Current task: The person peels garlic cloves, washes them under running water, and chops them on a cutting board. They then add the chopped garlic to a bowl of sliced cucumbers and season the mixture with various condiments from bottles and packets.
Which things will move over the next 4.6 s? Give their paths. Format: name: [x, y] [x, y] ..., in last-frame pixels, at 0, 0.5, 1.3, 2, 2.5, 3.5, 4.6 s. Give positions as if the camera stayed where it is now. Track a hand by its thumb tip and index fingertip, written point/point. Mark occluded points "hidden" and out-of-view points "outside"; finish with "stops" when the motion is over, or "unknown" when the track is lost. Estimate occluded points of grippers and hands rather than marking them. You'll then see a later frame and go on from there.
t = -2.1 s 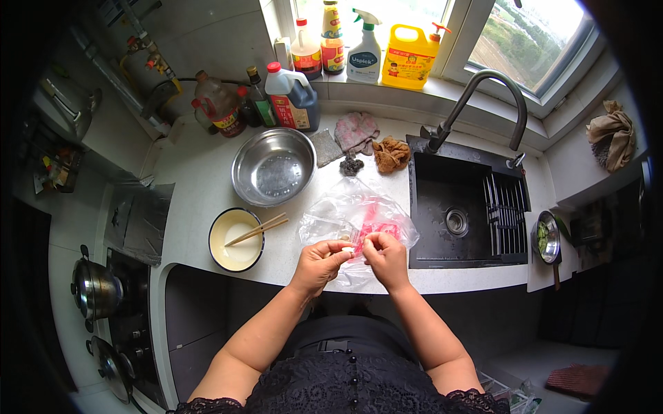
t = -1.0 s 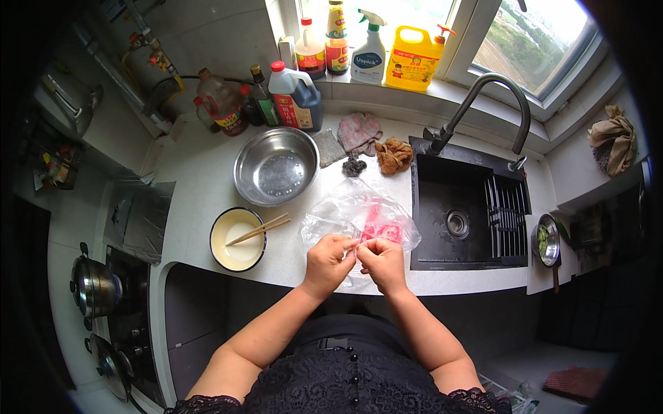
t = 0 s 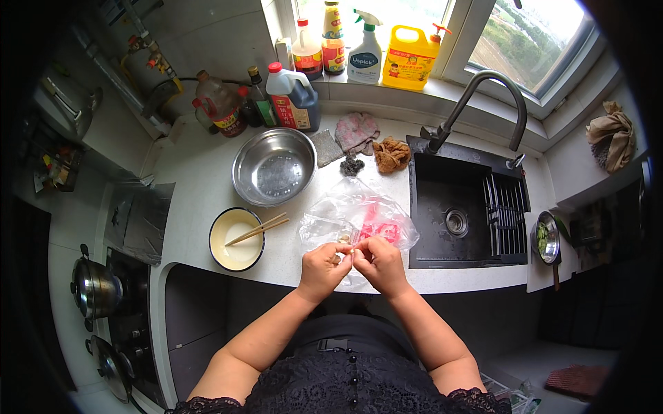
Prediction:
garlic cloves: [352, 249] [341, 243] [368, 246] [366, 249] [345, 252] [471, 207] hidden
left hand: [351, 256]/[348, 250] [337, 243]/[336, 239] [362, 246]/[364, 245] [361, 249]/[364, 251] [339, 246]/[346, 242] [475, 192]/[471, 176] [461, 195]/[466, 200]
right hand: [357, 253]/[360, 250] [366, 243]/[367, 243] [379, 250]/[381, 244] [375, 252]/[375, 246] [373, 239]/[374, 235] [473, 195]/[465, 193] [464, 194]/[452, 199]

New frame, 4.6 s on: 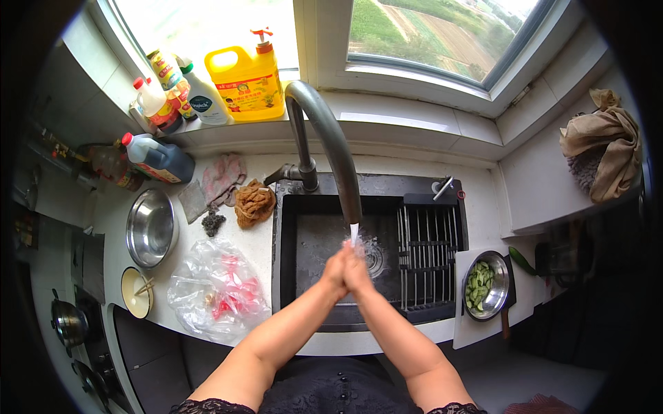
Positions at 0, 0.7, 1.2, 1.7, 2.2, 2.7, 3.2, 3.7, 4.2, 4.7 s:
garlic cloves: hidden [355, 258] [346, 258] [352, 266] [323, 258] [345, 269] [365, 278] [364, 258] [500, 311] [501, 308]
cleaver with wooden handle: [510, 296] [510, 296] [510, 296] [510, 296] [510, 296] [510, 296] [510, 296] [510, 296] [500, 280] [519, 295]
left hand: [347, 243]/[360, 245] [344, 243]/[360, 243] [293, 214]/[290, 206] [300, 223]/[303, 219] [326, 257]/[328, 250] [343, 285]/[349, 281] [369, 282]/[367, 273] [368, 259]/[367, 249] [506, 314]/[503, 307] [499, 311]/[506, 302]
right hand: [349, 243]/[345, 243] [361, 246]/[351, 241] [346, 247]/[344, 241] [352, 251]/[345, 251] [370, 265]/[358, 261] [369, 296]/[366, 290] [398, 314]/[398, 309] [494, 299]/[495, 285] [501, 311]/[508, 296] [528, 319]/[528, 310]

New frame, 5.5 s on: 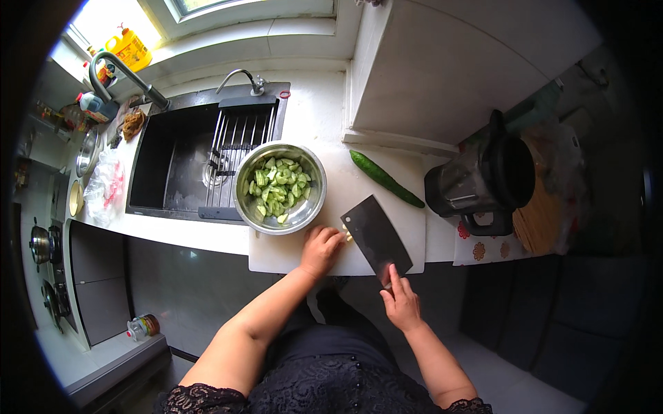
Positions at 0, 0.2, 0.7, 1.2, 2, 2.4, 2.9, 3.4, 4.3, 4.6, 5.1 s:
cleaver with wooden handle: [377, 238] [374, 244] [383, 249] [371, 242] [364, 244] [362, 241] stops
right hand: [383, 292]/[392, 266] [376, 298]/[381, 278] [378, 300]/[389, 282] [391, 280]/[390, 270] [386, 278]/[384, 267] stops

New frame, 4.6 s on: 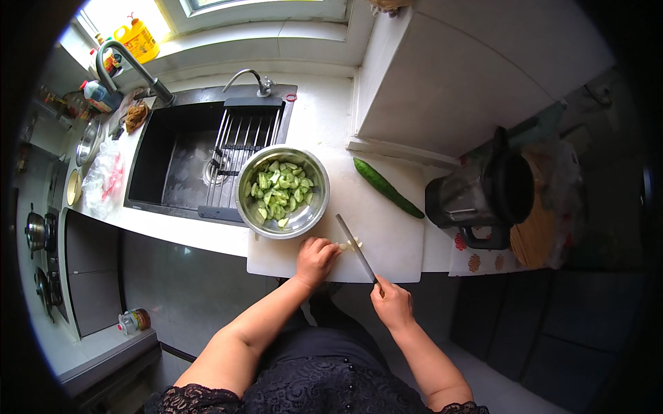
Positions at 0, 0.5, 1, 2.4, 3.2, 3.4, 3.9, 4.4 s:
right hand: [378, 286]/[376, 277] [377, 286]/[377, 276] [378, 286]/[377, 276] [373, 288]/[372, 278] [388, 288]/[387, 279] [391, 283]/[390, 274] [394, 276]/[390, 265] [387, 281]/[384, 269]

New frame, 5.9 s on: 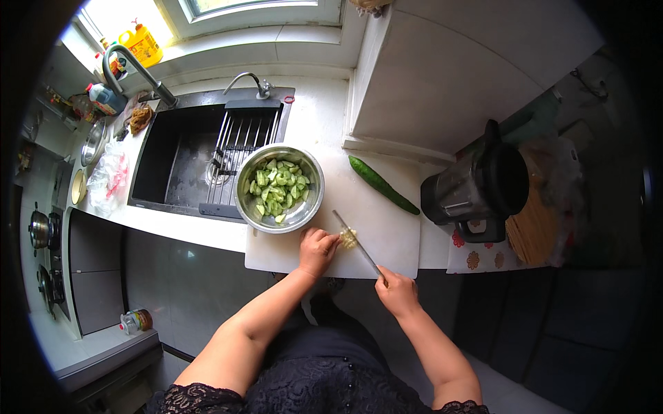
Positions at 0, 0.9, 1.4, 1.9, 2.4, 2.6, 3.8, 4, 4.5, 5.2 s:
garlic cloves: [348, 238] [348, 238] [350, 236] [350, 237] hidden hidden [99, 193] stops
steel bowl of sliced cucumbers: [279, 188] [279, 188] [279, 188] [279, 188] [279, 188] [279, 188] [279, 188] [286, 190] [261, 187] [113, 228]
cleaver with wooden handle: [358, 244] [369, 264] [363, 273] [381, 268] [363, 258] [358, 240] [313, 183] [331, 182] [346, 210] [186, 234]
left hand: [340, 241]/[337, 238] [319, 242]/[318, 240] [348, 239]/[333, 235] [355, 248]/[345, 216] [363, 243]/[354, 217] [349, 219]/[346, 194] [260, 188]/[253, 176] [256, 197]/[240, 185] [231, 210]/[238, 209] [103, 255]/[107, 251]
right hand: [382, 277]/[379, 266] [401, 292]/[398, 277] [401, 282]/[390, 274] [381, 304]/[381, 312] [354, 295]/[355, 302] [353, 286]/[354, 296] [335, 246]/[341, 225] [348, 247]/[356, 223] [367, 259]/[367, 240] [134, 216]/[135, 212]

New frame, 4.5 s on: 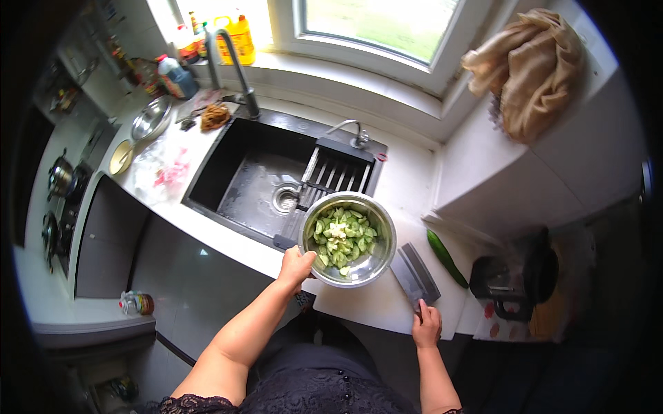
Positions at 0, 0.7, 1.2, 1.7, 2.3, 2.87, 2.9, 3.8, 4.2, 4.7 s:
steel bowl of sliced cucumbers: [347, 239] [171, 231] [101, 210] [90, 164] [107, 155] [100, 150] [97, 149] [106, 158] [98, 153] [98, 153]
cleaver with wooden handle: [414, 275] [314, 290] hidden hidden hidden hidden hidden hidden hidden hidden
left hand: [313, 253]/[318, 253] [148, 256]/[153, 252] [92, 229]/[97, 230] [83, 181]/[85, 181] [101, 167]/[104, 169] [91, 163]/[94, 164] [88, 162]/[91, 162] [98, 169]/[100, 173] [58, 111]/[57, 111] [61, 89]/[62, 88]
right hand: [417, 317]/[422, 302] [202, 230]/[201, 223] [113, 202]/[115, 203] [96, 149]/[99, 149] [116, 147]/[121, 140] [111, 143]/[113, 144] [108, 142]/[110, 142] [119, 152]/[123, 148] [61, 118]/[61, 111] [59, 92]/[60, 91]

